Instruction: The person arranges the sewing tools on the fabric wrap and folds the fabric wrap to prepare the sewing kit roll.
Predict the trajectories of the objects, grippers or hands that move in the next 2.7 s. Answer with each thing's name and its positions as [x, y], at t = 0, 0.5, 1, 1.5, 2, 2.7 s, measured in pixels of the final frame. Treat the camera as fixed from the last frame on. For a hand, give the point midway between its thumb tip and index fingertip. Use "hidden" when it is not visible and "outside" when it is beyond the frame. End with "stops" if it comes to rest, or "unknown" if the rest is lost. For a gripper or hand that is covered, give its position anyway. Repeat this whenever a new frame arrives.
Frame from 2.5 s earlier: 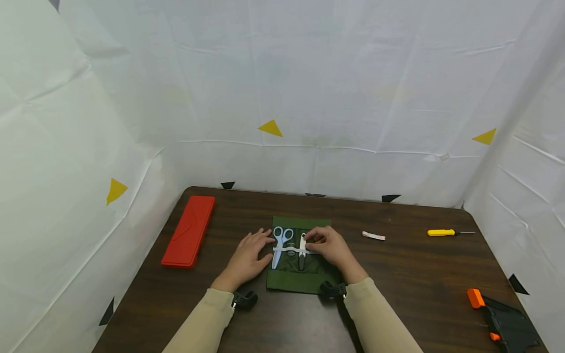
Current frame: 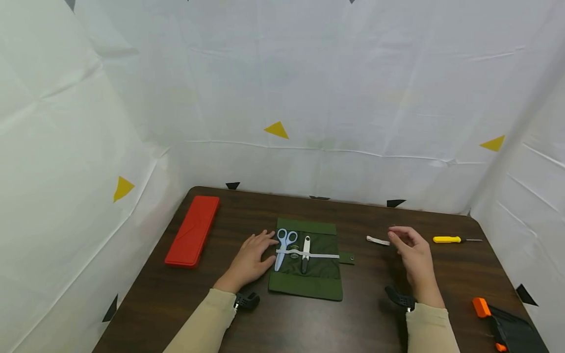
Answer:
small pink sewing tool: [378, 240] [378, 240] [378, 240] [378, 240] [376, 244] [364, 237]
right hand: [387, 229] [383, 233] [379, 238] [377, 240] [376, 241] [363, 235]

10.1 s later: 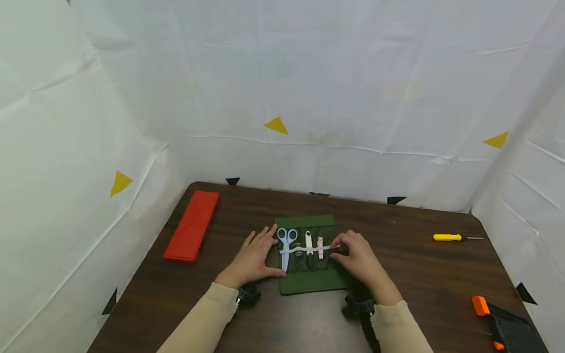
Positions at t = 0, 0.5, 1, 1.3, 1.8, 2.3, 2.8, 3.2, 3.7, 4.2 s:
green fabric wrap: [310, 254] [313, 254] [315, 247] [312, 244] [310, 242] [310, 241] [309, 238] [309, 240] [308, 251] [307, 260]
small pink sewing tool: [320, 247] [322, 242] [316, 234] [312, 232] [309, 229] [309, 229] [309, 229] [308, 234] hidden hidden
light blue scissors: [286, 247] [292, 258] [300, 262] [300, 262] [304, 260] [303, 258] [303, 253] [291, 250] hidden hidden
right hand: [331, 251] [334, 264] [339, 254] [333, 263] [338, 262] [340, 256] [341, 254] [343, 253] [342, 251] [337, 251]

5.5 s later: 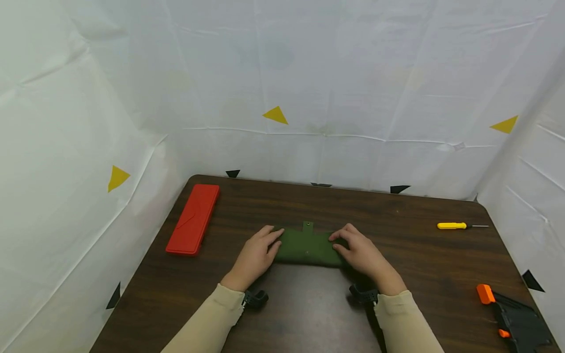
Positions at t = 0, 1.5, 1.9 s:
left hand: [285, 234] [303, 252] [302, 251]
right hand: [332, 242] [310, 219] [309, 224]

